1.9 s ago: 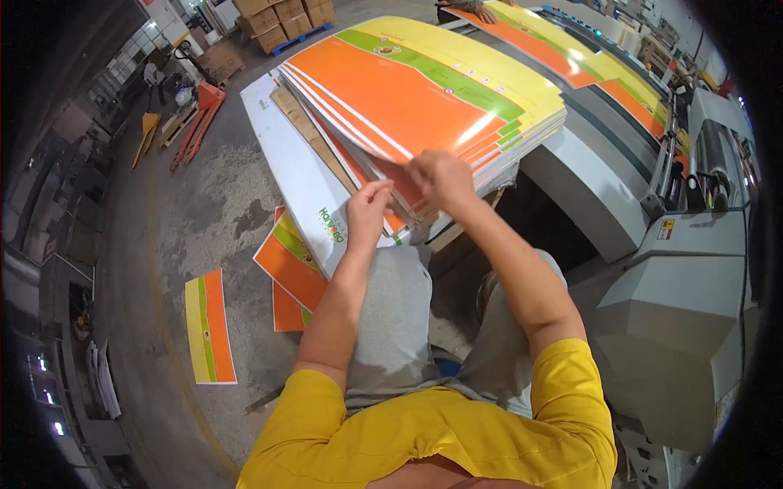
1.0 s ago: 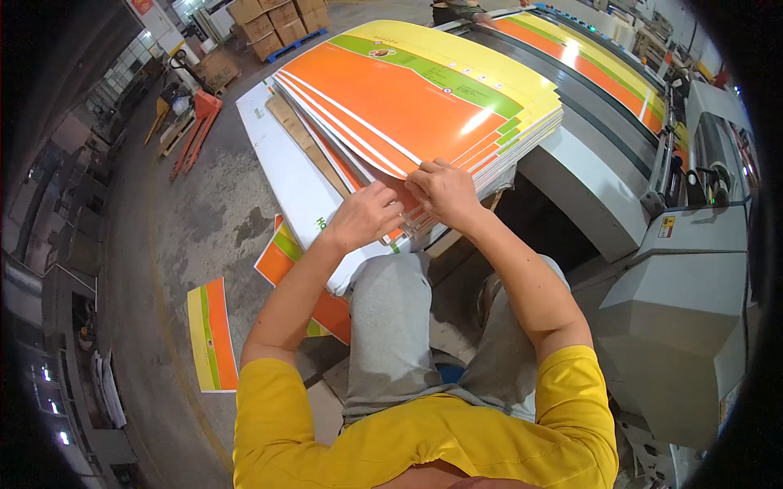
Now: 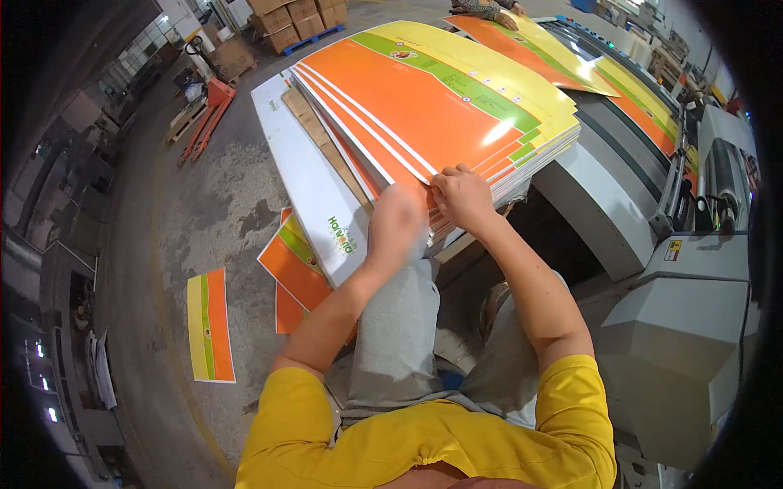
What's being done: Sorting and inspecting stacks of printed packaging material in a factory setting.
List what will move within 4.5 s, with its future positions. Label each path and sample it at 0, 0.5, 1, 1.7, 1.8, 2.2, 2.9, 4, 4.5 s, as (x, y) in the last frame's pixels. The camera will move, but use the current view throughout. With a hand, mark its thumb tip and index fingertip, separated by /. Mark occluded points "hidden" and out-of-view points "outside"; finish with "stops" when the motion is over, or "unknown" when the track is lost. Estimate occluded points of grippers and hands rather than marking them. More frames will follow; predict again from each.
bunch of orange, green and yellow printed sheets: (434, 103) (430, 102) (430, 98) (402, 102) (418, 100) (426, 93) (427, 101) (427, 103) (425, 107)
left hand: (420, 209)/(417, 194) (396, 188)/(403, 185) (404, 188)/(402, 186) (412, 202)/(414, 204) (411, 201)/(414, 204) (403, 189)/(412, 188) (387, 191)/(389, 184) (397, 190)/(405, 188) (399, 189)/(408, 192)
right hand: (435, 190)/(437, 188) (412, 187)/(425, 190) (432, 178)/(433, 174) (428, 196)/(430, 193) (428, 198)/(429, 194) (421, 190)/(429, 186) (427, 192)/(438, 195) (411, 191)/(421, 190) (423, 189)/(434, 183)

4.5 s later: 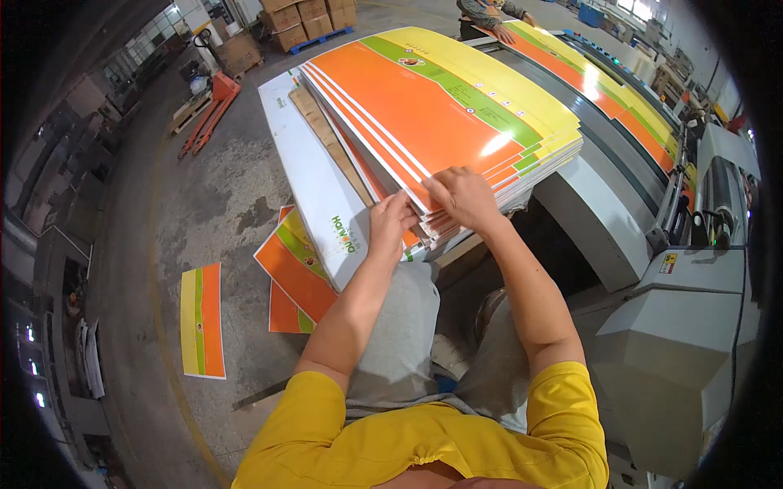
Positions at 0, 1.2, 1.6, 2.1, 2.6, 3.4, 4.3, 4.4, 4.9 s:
glossy orange, green and yellow printed sheet: (431, 108) (368, 215) (349, 217) (358, 194) (355, 190) (349, 191) (379, 174) (384, 170) (437, 110)
bunch of orange, green and yellow printed sheets: (434, 112) (357, 68) stops
left hand: (404, 191)/(414, 195) (319, 226)/(310, 216) (390, 191)/(370, 159) (310, 174)/(289, 174) (380, 133)/(360, 115) (316, 171)/(300, 160) (326, 201)/(342, 209) (328, 189)/(343, 197) (315, 250)/(321, 255)
right hand: (429, 193)/(439, 188) (504, 361)/(496, 359) (427, 275)/(426, 244) (401, 221)/(412, 172) (401, 217)/(414, 169) (417, 228)/(424, 180) (562, 264)/(562, 273) (560, 259)/(559, 268) (546, 173)/(544, 171)

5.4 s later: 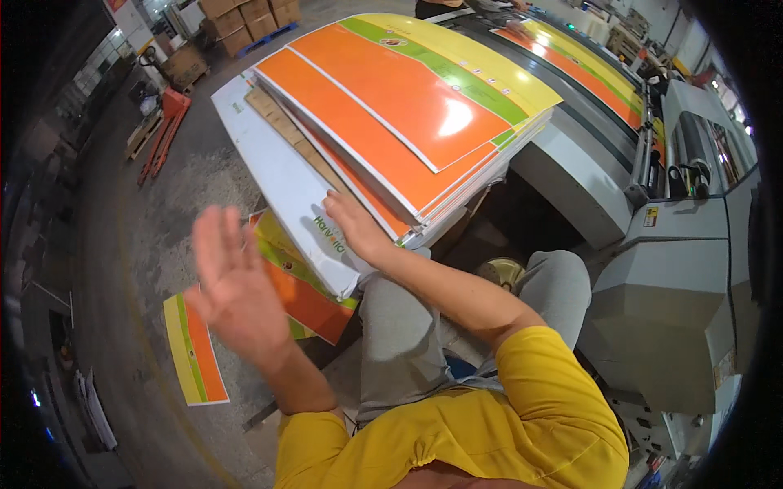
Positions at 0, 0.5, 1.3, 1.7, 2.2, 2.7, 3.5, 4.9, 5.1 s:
bunch of orange, green and yellow printed sheets: (398, 112) (402, 110) (398, 96) (396, 88) (393, 96) (393, 98) (396, 91) (415, 101) (413, 103)
left hand: (190, 275)/(222, 212) (328, 224)/(324, 209) (388, 187)/(395, 193) (389, 194)/(393, 194) (381, 190)/(389, 189) (402, 218)/(397, 210) (376, 187)/(375, 180) (370, 191)/(377, 191) (371, 189)/(379, 191)
right hand: (309, 218)/(318, 194) (407, 217)/(409, 198) (404, 183)/(407, 193) (418, 167)/(427, 166) (408, 200)/(411, 190) (414, 185)/(418, 184) (399, 183)/(407, 185) (393, 186)/(397, 182) (394, 201)/(402, 194)

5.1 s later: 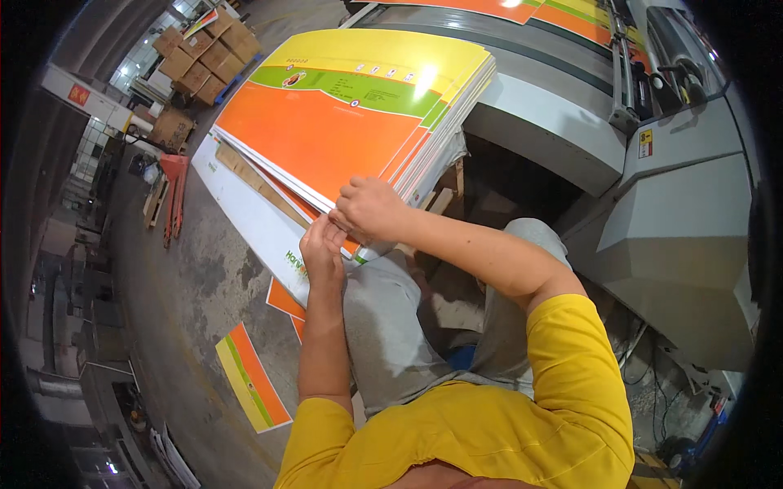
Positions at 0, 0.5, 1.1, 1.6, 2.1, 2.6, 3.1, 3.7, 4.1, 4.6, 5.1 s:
bunch of orange, green and yellow printed sheets: (355, 108) (350, 119) (345, 118) (343, 118) (334, 116) (323, 109) (336, 109) (345, 118) (348, 117) (343, 119) (335, 123)
right hand: (345, 219)/(352, 210) (404, 178)/(401, 134) (384, 214)/(375, 171) (394, 178)/(384, 144) (370, 230)/(356, 203) (347, 191)/(341, 184) (355, 228)/(357, 215) (381, 171)/(381, 151) (412, 241)/(384, 190) (414, 223)/(396, 172) (389, 263)/(368, 212)

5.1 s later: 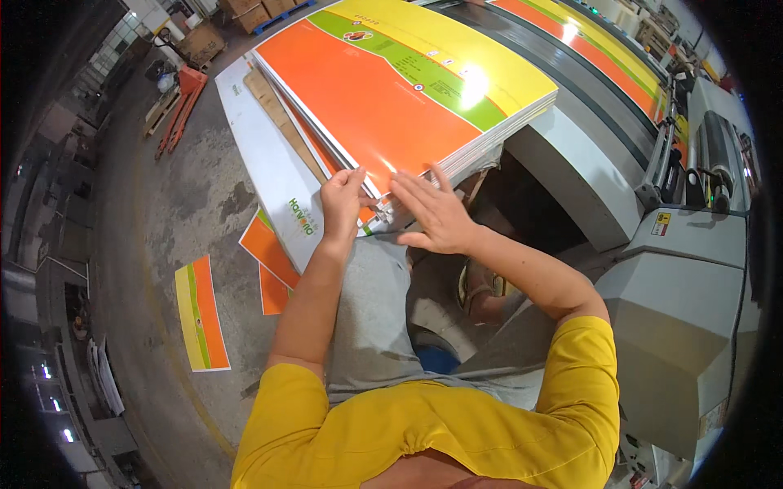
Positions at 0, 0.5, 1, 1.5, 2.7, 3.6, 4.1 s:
bunch of orange, green and yellow printed sheets: (398, 88) (414, 91) (406, 77) (393, 68) (412, 80) (384, 70) (383, 70)
left hand: (357, 166)/(367, 175) (341, 162)/(361, 159) (350, 170)/(362, 171) (359, 176)/(364, 170) (369, 201)/(364, 190) (349, 169)/(339, 157) (363, 168)/(367, 162)
right hand: (402, 242)/(399, 185) (389, 202)/(389, 170) (369, 176)/(383, 174) (375, 167)/(379, 159) (375, 180)/(379, 171) (373, 167)/(386, 163) (378, 155)/(387, 163)

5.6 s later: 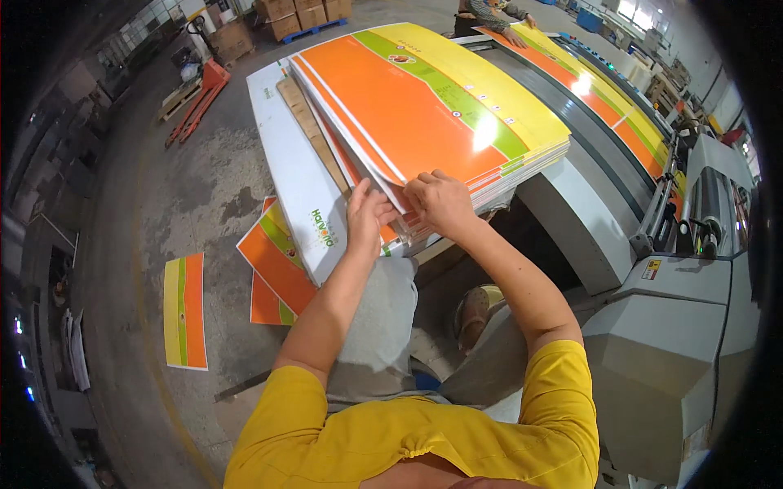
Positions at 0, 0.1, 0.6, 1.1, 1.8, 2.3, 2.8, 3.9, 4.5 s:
left hand: (376, 192)/(371, 182) (371, 191)/(376, 183) (388, 194)/(386, 184) (392, 198)/(397, 203) (387, 191)/(400, 194) (385, 196)/(381, 184) (386, 190)/(393, 189) (390, 206)/(391, 196) (394, 224)/(399, 211)
right hand: (412, 198)/(415, 195) (415, 197)/(419, 195) (407, 191)/(414, 192) (424, 171)/(424, 166) (403, 200)/(407, 190) (409, 204)/(413, 200) (403, 193)/(411, 194) (409, 195)/(414, 190) (414, 192)/(417, 187)

